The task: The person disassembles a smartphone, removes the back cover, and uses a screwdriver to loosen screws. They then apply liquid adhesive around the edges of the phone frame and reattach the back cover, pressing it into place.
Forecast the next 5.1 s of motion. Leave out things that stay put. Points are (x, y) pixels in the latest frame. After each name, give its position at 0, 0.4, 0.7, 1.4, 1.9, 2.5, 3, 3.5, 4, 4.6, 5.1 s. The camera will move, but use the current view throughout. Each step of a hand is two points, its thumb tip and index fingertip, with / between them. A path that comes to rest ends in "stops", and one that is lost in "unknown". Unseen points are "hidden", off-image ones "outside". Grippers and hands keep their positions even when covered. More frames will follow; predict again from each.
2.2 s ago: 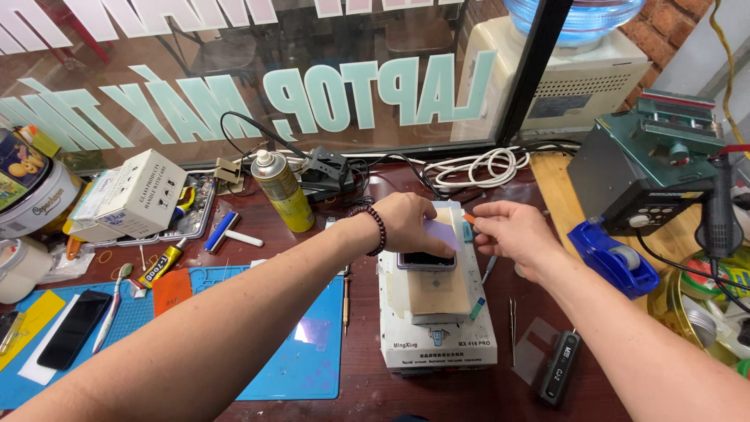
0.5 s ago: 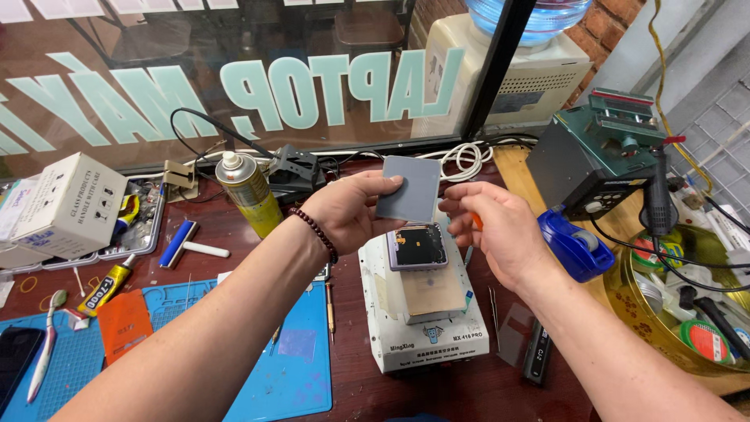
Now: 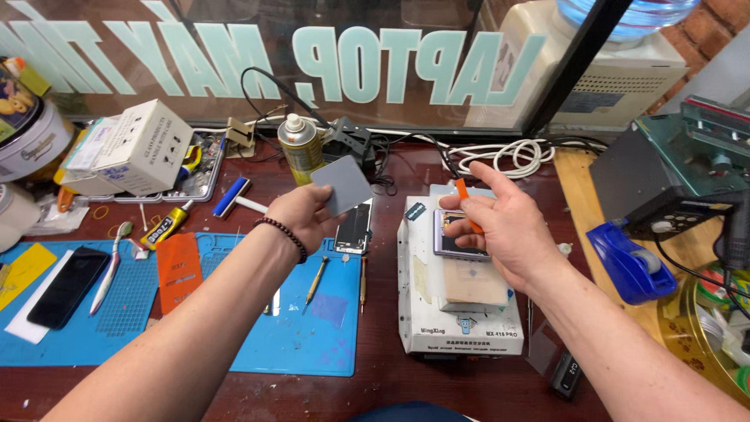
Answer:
gray phone back cover: (341, 184) (308, 193) (350, 200) (175, 227) (201, 249) stops
orange pry tool: (468, 205) (385, 208) (407, 220) (308, 220) (377, 245) (476, 235) (413, 214) (318, 251) stops
purple folded smartphone: (457, 236) (457, 236) (457, 236) (457, 236) (457, 236) (457, 236) (457, 236) (457, 236) (457, 236) (468, 228) (477, 221)
blue electric screwdriver tool: hidden (242, 280) (242, 280) (242, 280) (242, 280) (242, 280) (242, 280) (242, 280) (231, 281) (553, 249) (593, 282)
left hand: (328, 188)/(332, 184) (291, 201)/(295, 200) (339, 206)/(342, 208) (167, 232)/(171, 234) (282, 208)/(282, 204) (474, 238)/(476, 246) (400, 205)/(401, 212) (290, 240)/(282, 238) (244, 238)/(230, 232) (431, 151)/(437, 167) (464, 252)/(456, 182)
right hand: (465, 199)/(460, 176) (382, 195)/(378, 195) (405, 209)/(398, 211) (307, 211)/(305, 214) (374, 238)/(372, 243) (484, 249)/(483, 258) (464, 222)/(454, 222) (437, 215)/(430, 217) (429, 217)/(419, 213) (484, 240)/(467, 198) (531, 247)/(532, 242)

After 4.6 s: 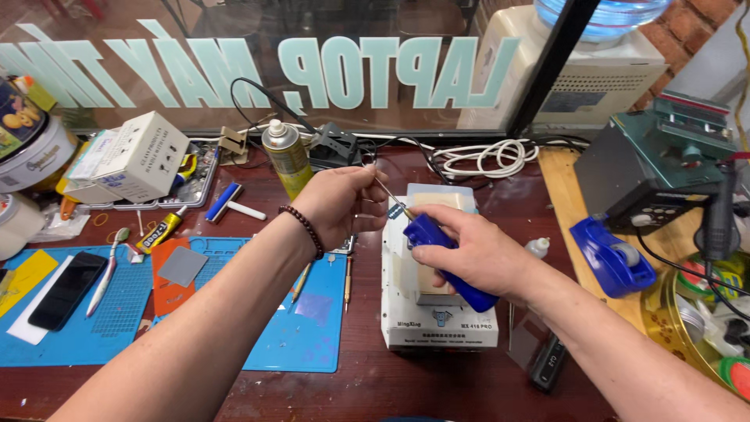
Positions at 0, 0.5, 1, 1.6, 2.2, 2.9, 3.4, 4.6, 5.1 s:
purple folded smartphone: (437, 225) (438, 230) (438, 226) (438, 204) stops
blue electric screwdriver tool: (450, 263) (506, 290) (495, 274) (497, 261) (497, 289) (503, 284) (500, 274) (483, 249) (486, 256)
left hand: (375, 170)/(382, 184) (418, 262)/(412, 195) (416, 250)/(407, 201) (432, 231)/(408, 181) stops
right hand: (416, 253)/(408, 213) (467, 257)/(474, 252) (468, 264)/(479, 242) (457, 232)/(460, 213) (452, 258)/(444, 234) (454, 261)/(442, 229) (450, 251)/(437, 223) (441, 232)/(433, 203) (441, 237)/(433, 209)

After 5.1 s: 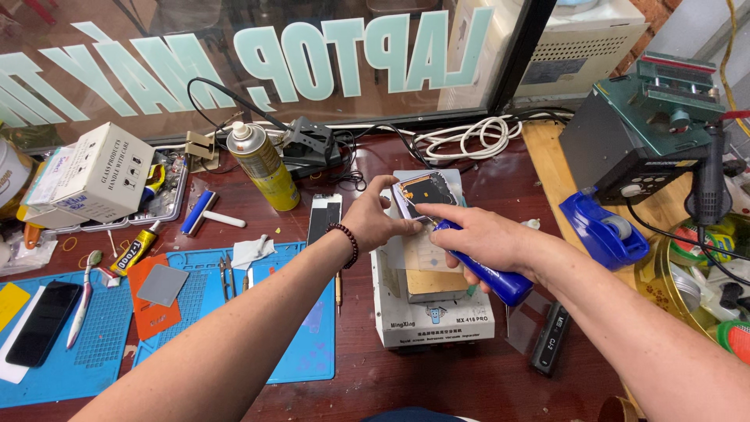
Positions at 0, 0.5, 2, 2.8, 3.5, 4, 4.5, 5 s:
purple folded smartphone: (424, 192) (426, 196) (425, 198) (438, 193) stops
blue electric screwdriver tool: (482, 264) (500, 292) (533, 290) (521, 296) (513, 292) (502, 288) (506, 272) (488, 270)
left hand: (422, 232)/(393, 179) (421, 233)/(392, 179) (420, 235)/(392, 181) (460, 218)/(420, 185) (464, 215)/(419, 182) (462, 215)/(420, 178) (468, 215)/(424, 170) (455, 216)/(420, 175)
right hand: (431, 240)/(420, 207) (446, 266)/(429, 230) (477, 250)/(463, 224) (479, 260)/(477, 221) (474, 255)/(474, 216) (468, 253)/(472, 213) (474, 241)/(471, 203) (453, 234)/(457, 198)

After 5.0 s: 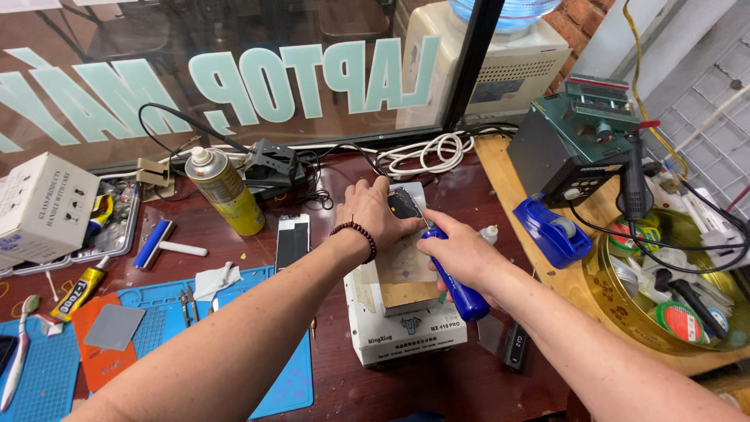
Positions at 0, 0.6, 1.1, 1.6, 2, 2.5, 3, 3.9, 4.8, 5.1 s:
blue electric screwdriver tool: (455, 275) (440, 263) (452, 254) (449, 260) (437, 260) (432, 272) (445, 283) (444, 280) (435, 262) (433, 264)
left hand: (421, 227)/(385, 191) (408, 227)/(372, 190) stops
right hand: (421, 244)/(421, 210) (404, 235)/(407, 205) (415, 229)/(413, 198) (414, 234)/(415, 201) (406, 231)/(409, 202) (400, 236)/(410, 206) (411, 246)/(419, 221) (409, 243)/(409, 218) (402, 230)/(409, 201) (400, 231)/(407, 203)

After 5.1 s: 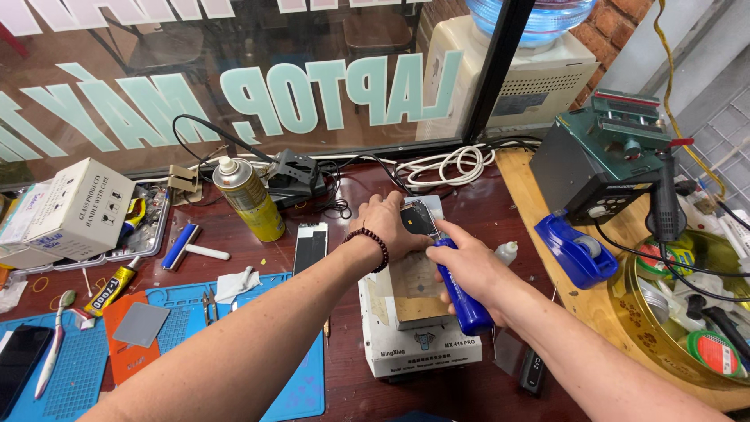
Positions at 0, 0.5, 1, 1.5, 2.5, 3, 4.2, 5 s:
purple folded smartphone: (417, 219) (415, 219) (416, 220) (417, 220) (416, 218) (417, 219) (425, 223) (423, 205)
blue electric screwdriver tool: (462, 287) (457, 288) (474, 316) (462, 302) (461, 294) (473, 289) (505, 319) (471, 285)
left hand: (431, 248)/(400, 204) (432, 248)/(399, 205) (432, 249)/(398, 205) (432, 249)/(399, 205) (433, 249)/(399, 206) (430, 249)/(397, 205) (433, 250)/(407, 216) (431, 230)/(399, 196)
right hand: (428, 251)/(435, 222) (427, 252)/(434, 225) (440, 279)/(452, 245) (430, 263)/(440, 234) (429, 257)/(437, 229) (434, 253)/(439, 227) (472, 273)/(479, 245) (443, 269)/(464, 229)

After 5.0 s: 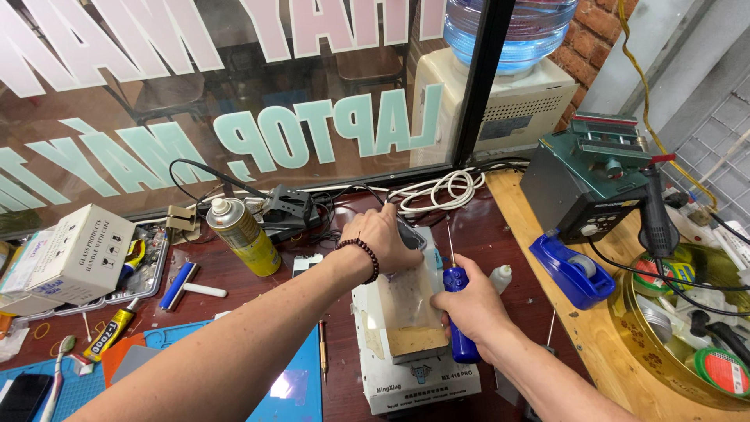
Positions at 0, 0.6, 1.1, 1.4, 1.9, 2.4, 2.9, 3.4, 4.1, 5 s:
purple folded smartphone: (409, 236) (407, 267) (405, 269) (403, 262) stops
blue electric screwdriver tool: (462, 314) (463, 319) (463, 322) (463, 322) (494, 345) (495, 356) (495, 358) (476, 367) (475, 367) (463, 342)
left hand: (417, 260)/(386, 227) (427, 254)/(379, 236) (408, 311)/(400, 225) (409, 297)/(388, 224) (428, 281)/(384, 248) (428, 284)/(386, 253) (427, 289)/(383, 253) (423, 291)/(382, 254) stops
right hand: (432, 299)/(452, 257) (431, 302)/(448, 260) (431, 307)/(444, 265) (430, 307)/(447, 265) (446, 312)/(443, 279) (447, 324)/(444, 288) (446, 324)/(442, 288) (434, 330)/(437, 287) (430, 326)/(424, 299) (425, 304)/(433, 269)

